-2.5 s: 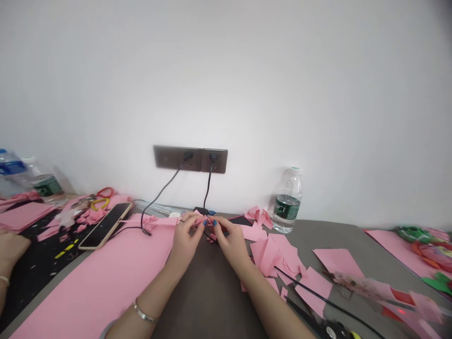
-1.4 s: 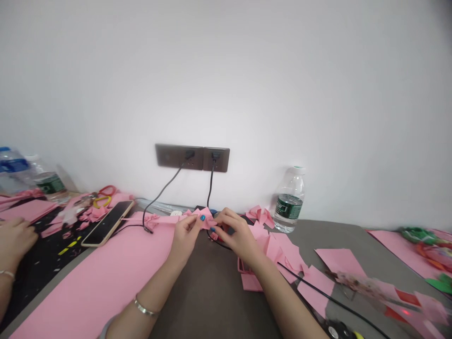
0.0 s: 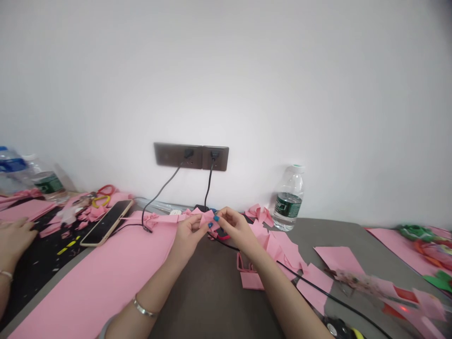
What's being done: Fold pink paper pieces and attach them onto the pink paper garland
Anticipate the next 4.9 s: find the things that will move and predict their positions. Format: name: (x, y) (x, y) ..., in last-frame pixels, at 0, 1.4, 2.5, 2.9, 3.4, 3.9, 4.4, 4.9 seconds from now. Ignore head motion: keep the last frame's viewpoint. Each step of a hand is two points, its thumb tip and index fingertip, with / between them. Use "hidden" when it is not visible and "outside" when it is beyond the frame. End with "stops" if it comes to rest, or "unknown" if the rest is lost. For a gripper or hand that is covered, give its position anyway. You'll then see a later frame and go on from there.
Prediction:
small folded pink paper piece: (209, 219) (215, 220) (213, 216) (217, 211) (208, 216) (208, 222) (210, 221) (206, 216)
left hand: (213, 223)/(214, 218) (214, 225)/(217, 240) (212, 221)/(216, 231) (203, 217)/(203, 212) (208, 219)/(207, 214) (200, 221)/(209, 221) (211, 220)/(210, 220) (206, 217)/(209, 221)

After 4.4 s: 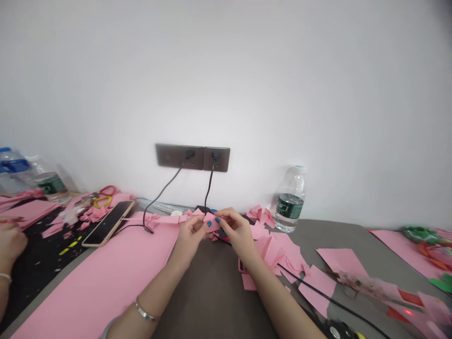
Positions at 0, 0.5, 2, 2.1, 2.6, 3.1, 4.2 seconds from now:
right hand: (219, 218)/(216, 215) (212, 224)/(215, 224) (220, 223)/(219, 222) (220, 225)/(218, 225) (213, 228)/(215, 232) (211, 229)/(212, 232) (220, 218)/(228, 228)

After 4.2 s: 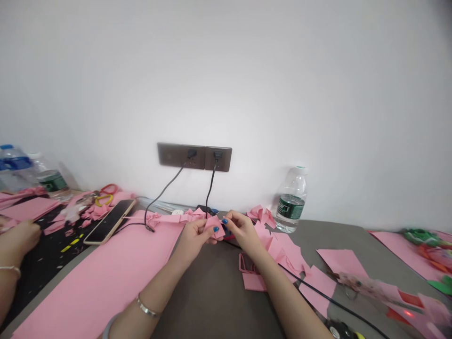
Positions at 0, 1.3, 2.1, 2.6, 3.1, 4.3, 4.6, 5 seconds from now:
left hand: (218, 226)/(218, 227) (221, 228)/(223, 243) (222, 227)/(223, 240) (214, 222)/(214, 230) (213, 222)/(213, 228) (214, 224)/(219, 218) (214, 222)/(218, 219) (214, 223)/(217, 222)
right hand: (221, 218)/(229, 228) (221, 214)/(222, 228) (221, 215)/(222, 228) (217, 218)/(218, 229) (217, 223)/(213, 216) (219, 220)/(215, 216) (224, 218)/(217, 216) (227, 221)/(219, 219)

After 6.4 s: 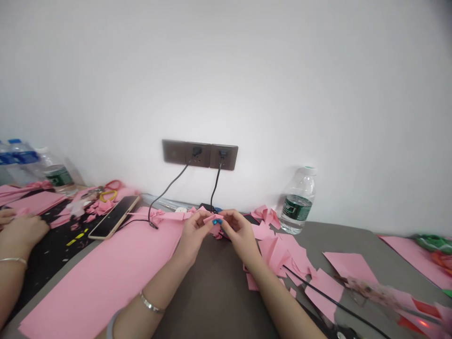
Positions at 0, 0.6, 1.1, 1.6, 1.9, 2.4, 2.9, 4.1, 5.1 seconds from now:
left hand: (217, 218)/(217, 216) (215, 217)/(214, 214) (217, 219)/(217, 218) (217, 218)/(217, 217) (217, 220)/(216, 213) (219, 221)/(219, 221) (212, 214)/(210, 224) (214, 222)/(214, 236) (209, 217)/(211, 228)
right hand: (220, 218)/(218, 217) (224, 215)/(223, 220) (218, 216)/(214, 219) (218, 218)/(216, 219) (217, 218)/(216, 221) (221, 216)/(222, 218) (222, 214)/(221, 213) (219, 217)/(226, 228) (219, 219)/(219, 225)

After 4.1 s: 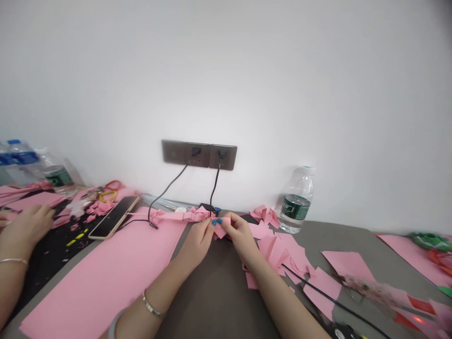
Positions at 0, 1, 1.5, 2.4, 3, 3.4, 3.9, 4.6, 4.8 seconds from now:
left hand: (214, 221)/(214, 235) (209, 216)/(210, 228) (216, 218)/(213, 232) (218, 222)/(219, 231) (218, 225)/(224, 227) (218, 224)/(225, 221) (220, 222)/(224, 216) (218, 219)/(221, 220) (216, 218)/(219, 217)
right hand: (219, 217)/(226, 227) (218, 218)/(218, 224) (221, 216)/(220, 225) (223, 217)/(222, 218) (220, 221)/(219, 215) (224, 219)/(216, 214) (223, 219)/(218, 222) (224, 217)/(223, 220) (220, 218)/(222, 216)

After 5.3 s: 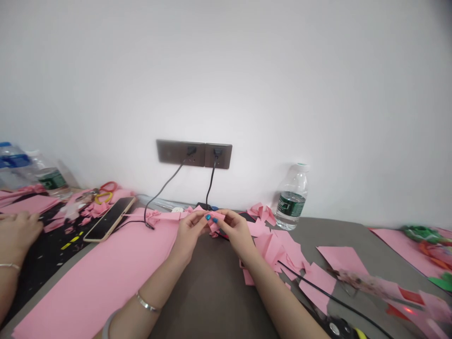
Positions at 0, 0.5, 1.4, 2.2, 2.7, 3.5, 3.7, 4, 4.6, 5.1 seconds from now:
small folded pink paper piece: (213, 220) (213, 220) (207, 213) stops
left hand: (210, 214)/(213, 212) (213, 217)/(214, 218) (207, 213)/(200, 219) (211, 215)/(211, 216) (215, 218)/(214, 218) (211, 217)/(211, 217) (213, 218)/(212, 216) (212, 217)/(213, 215) (209, 215)/(209, 214) (210, 215)/(212, 217)
right hand: (214, 216)/(213, 215) (214, 216)/(215, 221) (217, 218)/(215, 215) (220, 218)/(216, 222) (219, 218)/(219, 223) (214, 217)/(217, 222) (215, 217)/(216, 220) (215, 215)/(216, 220) (214, 218)/(215, 226) (216, 217)/(217, 226)

